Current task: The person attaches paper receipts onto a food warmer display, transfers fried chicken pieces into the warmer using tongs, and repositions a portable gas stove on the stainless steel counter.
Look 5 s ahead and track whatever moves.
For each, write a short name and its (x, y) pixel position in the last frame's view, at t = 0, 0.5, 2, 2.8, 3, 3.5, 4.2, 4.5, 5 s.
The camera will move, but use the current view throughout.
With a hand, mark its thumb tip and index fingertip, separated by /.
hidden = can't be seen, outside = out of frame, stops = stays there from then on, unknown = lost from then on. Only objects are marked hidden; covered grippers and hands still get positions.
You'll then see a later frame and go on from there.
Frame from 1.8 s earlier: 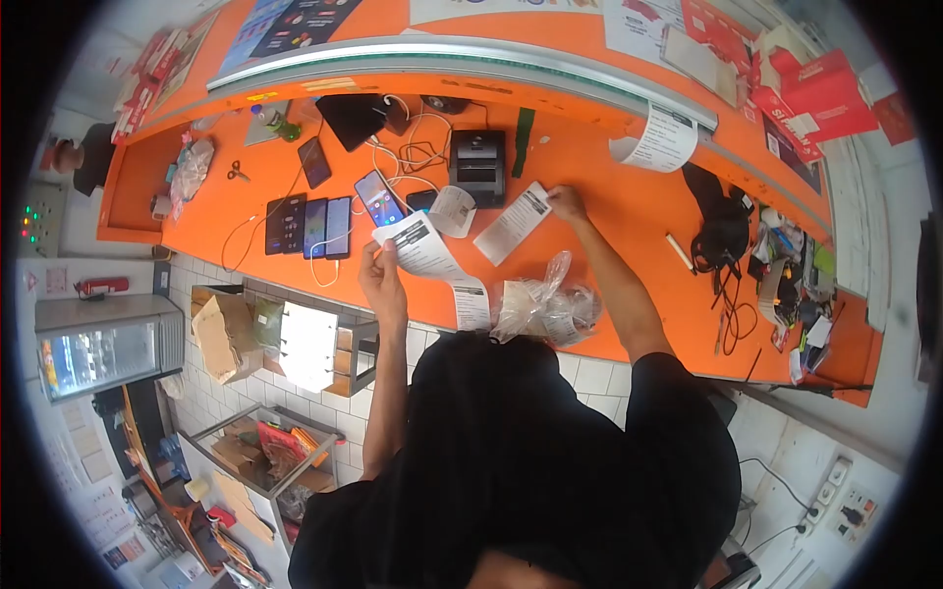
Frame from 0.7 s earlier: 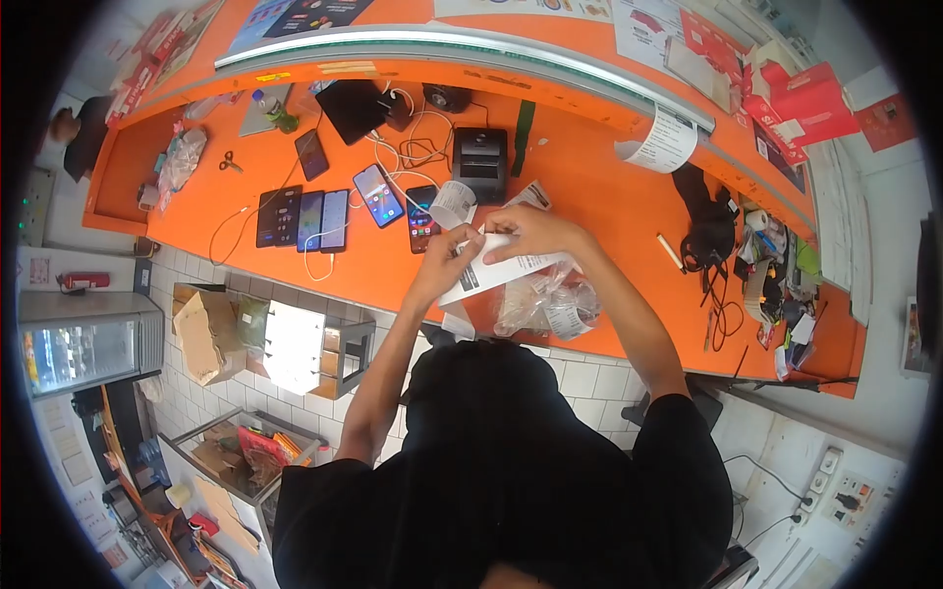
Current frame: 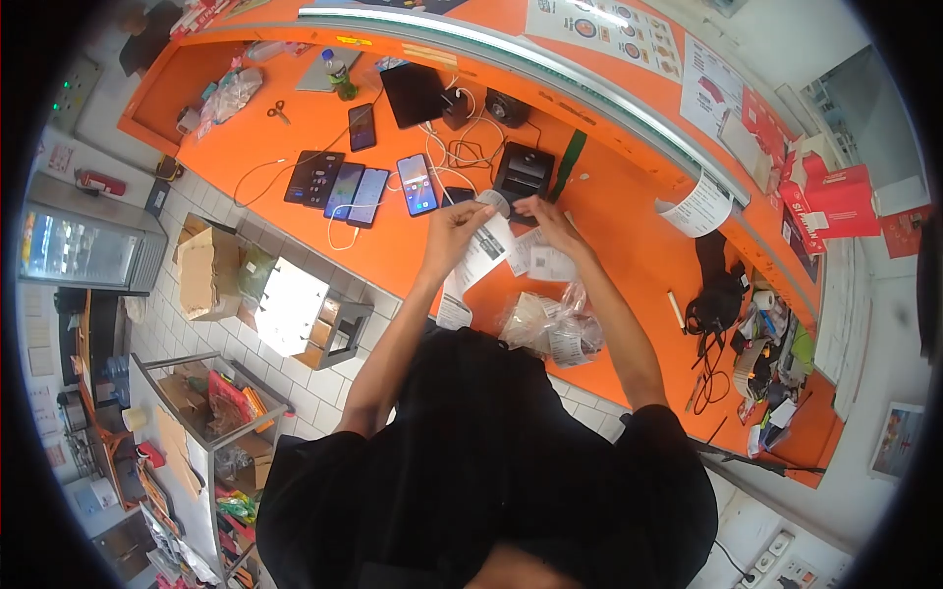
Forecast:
white paper receipt: (454, 311) hidden hidden (511, 318) (449, 323) (464, 293) (510, 284) (515, 290) (490, 278)
white paper receipt: hidden (458, 303) (484, 278) (452, 288) (499, 260) (537, 180) (554, 169) (552, 166) (582, 118)
white paper receipt: (483, 250) (548, 246) (601, 262) stops
left hand: (493, 210)/(494, 216) (495, 260)/(497, 267) (504, 236)/(501, 238) (462, 236)/(468, 254) (485, 252)/(483, 246) (457, 210)/(458, 220) (505, 216)/(508, 222) (507, 221)/(509, 228) (475, 239)/(481, 245)
right hand: (519, 215)/(520, 209) (603, 213)/(611, 188) (508, 240)/(509, 206) (486, 261)/(500, 255) (493, 233)/(506, 234) (612, 134)/(612, 131) (607, 106)/(609, 99) (605, 116)/(603, 105) (602, 132)/(613, 112)

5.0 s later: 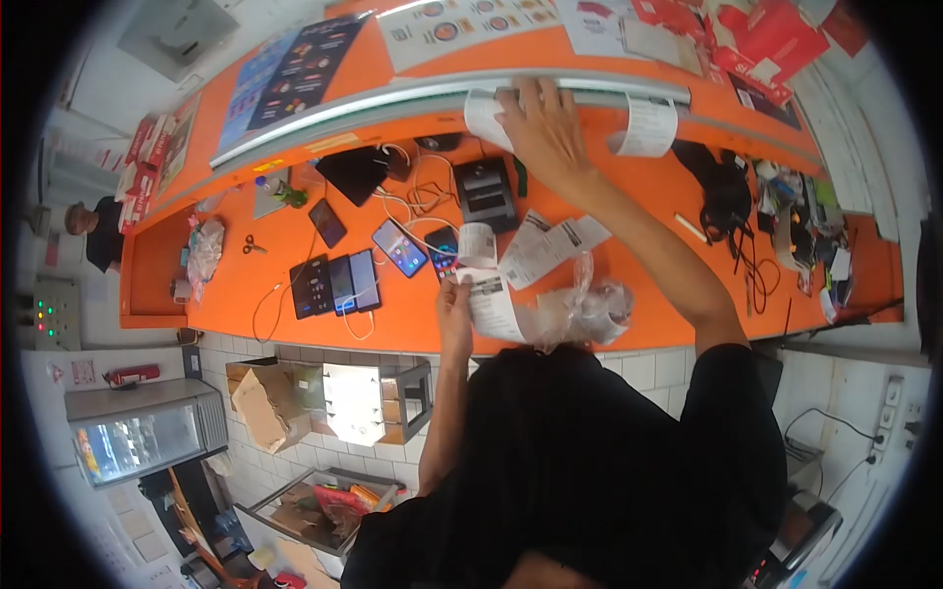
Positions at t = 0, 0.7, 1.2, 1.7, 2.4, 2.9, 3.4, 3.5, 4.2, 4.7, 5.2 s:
white paper receipt: (492, 305) (555, 307) (560, 264) (502, 269) (412, 318) (374, 325) (355, 316) (359, 313) (330, 362) (340, 450) (352, 468)
white paper receipt: (575, 237) (575, 237) (575, 237) (575, 237) (543, 221) (385, 296) (379, 334) (383, 334) (355, 370) (366, 410) (377, 432)
left hand: (461, 279)/(469, 280) (556, 251)/(520, 231) (526, 245)/(525, 235) (503, 268)/(503, 254) (409, 317)/(418, 288) (364, 335)/(390, 292) (372, 315)/(372, 295) (363, 315)/(363, 294) (334, 370)/(337, 357) (330, 445)/(316, 439) (323, 489)/(322, 472)
right hand: (507, 124)/(505, 100) (566, 308)/(559, 292) (571, 259)/(567, 249) (524, 249)/(527, 238) (561, 220)/(556, 206) (451, 318)/(418, 321) (409, 351)/(405, 319) (401, 339)/(399, 315) (366, 387)/(352, 360) (368, 413)/(352, 401) (375, 435)/(380, 424)

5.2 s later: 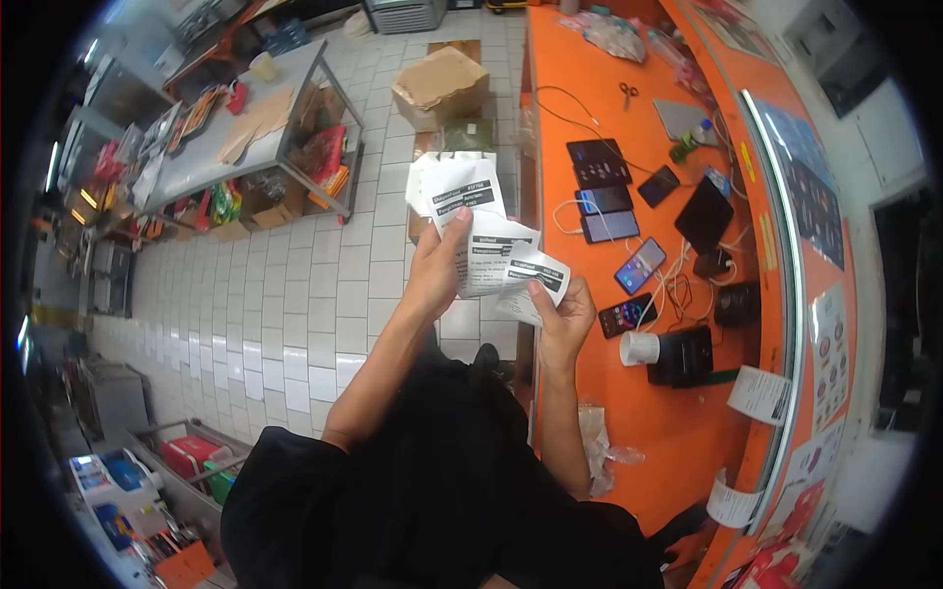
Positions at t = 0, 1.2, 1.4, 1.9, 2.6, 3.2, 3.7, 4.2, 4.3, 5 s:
white paper receipt: (494, 253) (250, 235) (238, 244) (322, 248) (588, 343) (632, 372) (608, 310) (585, 303) (581, 306) (597, 324)
white paper receipt: hidden hidden hidden hidden hidden (652, 390) (735, 465) (736, 457) (740, 456) (747, 462)
white paper receipt: (533, 286) (235, 263) (228, 265) (294, 258) hidden hidden hidden hidden hidden hidden
left hand: (464, 211)/(475, 204) (225, 223)/(243, 216) (200, 228)/(220, 219) (296, 223)/(328, 226) (587, 310)/(599, 308) (638, 366)/(646, 356) (614, 297)/(621, 283) (592, 293)/(596, 275) (587, 292)/(591, 274) (594, 320)/(600, 303)
right hand: (535, 286)/(550, 295) (273, 247)/(276, 236) (265, 248)/(269, 236) (337, 251)/(344, 238) (594, 358)/(607, 346) (655, 397)/(649, 405) (751, 488)/(765, 495) (761, 480)/(771, 473) (762, 480)/(771, 474) (742, 450)/(761, 461)

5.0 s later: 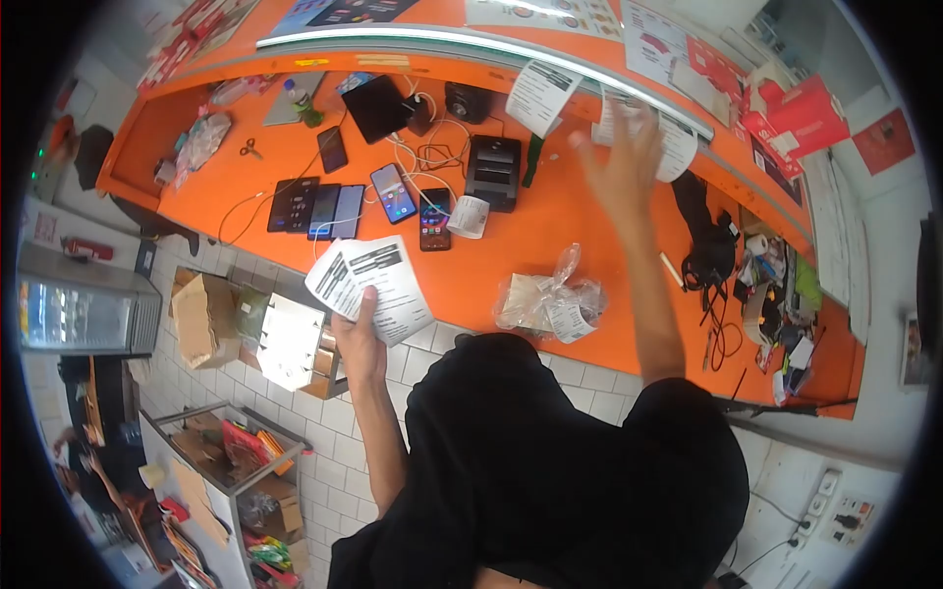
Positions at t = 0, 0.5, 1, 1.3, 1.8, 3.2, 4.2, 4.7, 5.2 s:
white paper receipt: (377, 286) (346, 309) (295, 411) (273, 466) (279, 546) outside outside outside outside
left hand: (368, 290)/(361, 276) (324, 317)/(341, 305) (254, 432)/(273, 408) (267, 477)/(264, 467) (277, 556)/(271, 548) outside outside outside outside
right hand: (572, 139)/(598, 115) (378, 301)/(375, 294) (310, 372)/(303, 364) (274, 440)/(271, 437) (258, 514)/(255, 514) outside outside outside unknown

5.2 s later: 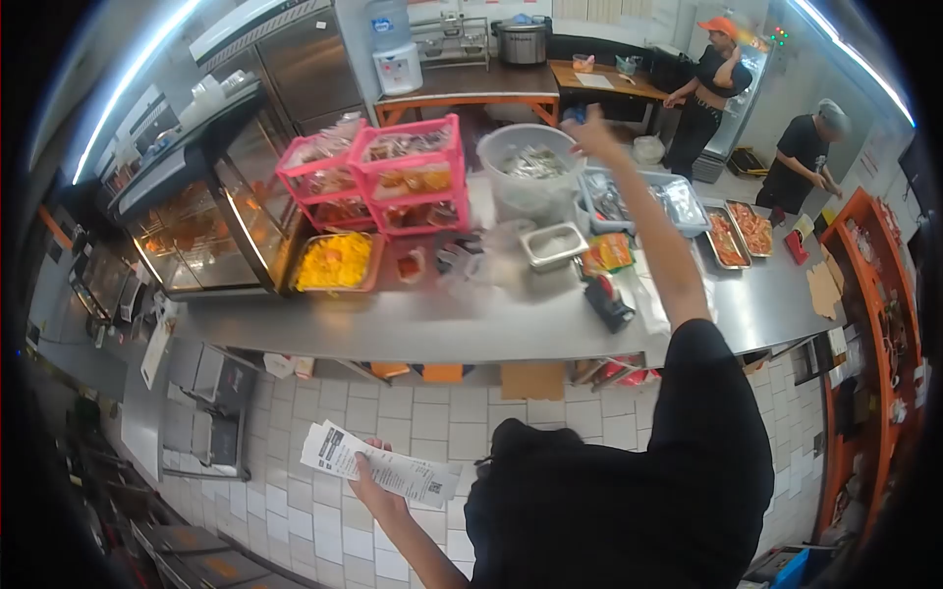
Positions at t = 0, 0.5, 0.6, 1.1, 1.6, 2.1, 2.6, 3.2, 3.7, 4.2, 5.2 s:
white paper receipt: (380, 465) (269, 375) (256, 360) (206, 306) (201, 270) (186, 212) (181, 224) (156, 216) (166, 193) (168, 194) (91, 341)
white paper receipt: hidden hidden hidden hidden (192, 234) (185, 177) (188, 172) (191, 160) stops
white paper receipt: hidden hidden hidden hidden hidden hidden hidden (176, 222) (188, 195) (188, 186) (187, 178)
left hand: (355, 454)/(353, 441) (253, 356)/(251, 352) (241, 338)/(239, 334) (200, 292)/(203, 285) (188, 265)/(197, 259) (175, 208)/(180, 202) (167, 212)/(176, 210) (152, 215)/(156, 210) (160, 213)/(167, 209) (158, 213)/(168, 209) (87, 327)/(94, 326)
right hand: (564, 123)/(590, 106) (303, 250)/(302, 239) (245, 314)/(239, 288) (188, 279)/(184, 267) (178, 230)/(182, 222) (172, 145)/(172, 141) (176, 144)/(176, 142) (141, 205)/(143, 192) (150, 171)/(150, 168) (152, 166)/(152, 163) (159, 165)/(163, 161)

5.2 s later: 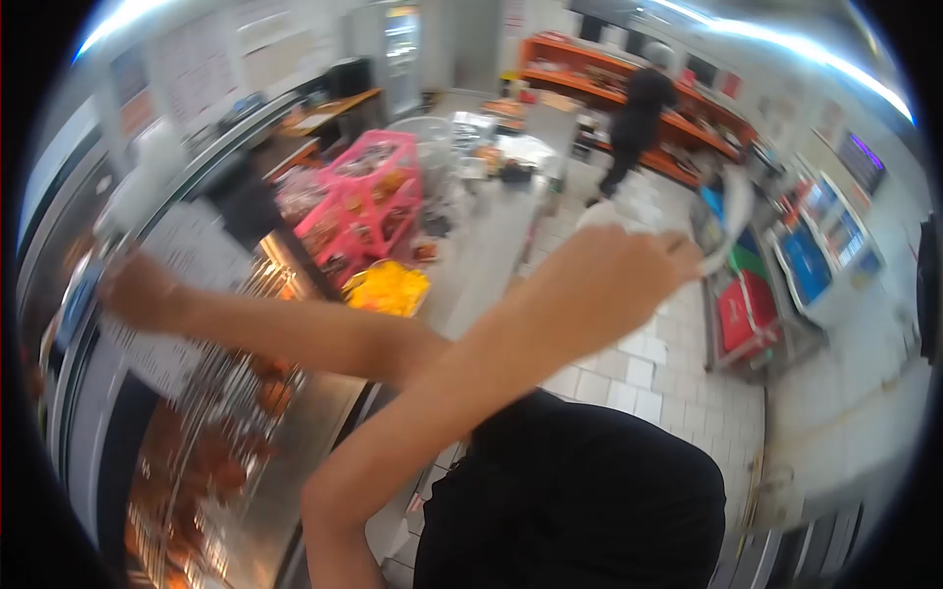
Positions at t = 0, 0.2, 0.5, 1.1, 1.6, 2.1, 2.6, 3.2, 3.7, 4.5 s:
white paper receipt: (693, 228) (534, 234) (248, 498) (135, 415) (132, 428) (129, 401) (125, 401) (125, 401) (125, 401) hidden
white paper receipt: (155, 346) (162, 330) (152, 326) (154, 318) (154, 318) (154, 318) (154, 318) (154, 318) (154, 318) hidden
left hand: (688, 276)/(667, 264) (435, 353)/(418, 307) (228, 530)/(218, 505) (130, 445)/(107, 442) (98, 398)/(75, 366) (90, 369)/(82, 357) outside/(171, 516) outside outside unknown
right hand: (120, 300)/(121, 292) (122, 290)/(127, 280) (109, 338)/(111, 322) (76, 379)/(77, 374) (105, 406)/(95, 397) (374, 533)/(368, 527) (417, 480)/(402, 463) (420, 478)/(404, 456) (432, 468)/(407, 454) (465, 536)/(444, 532)

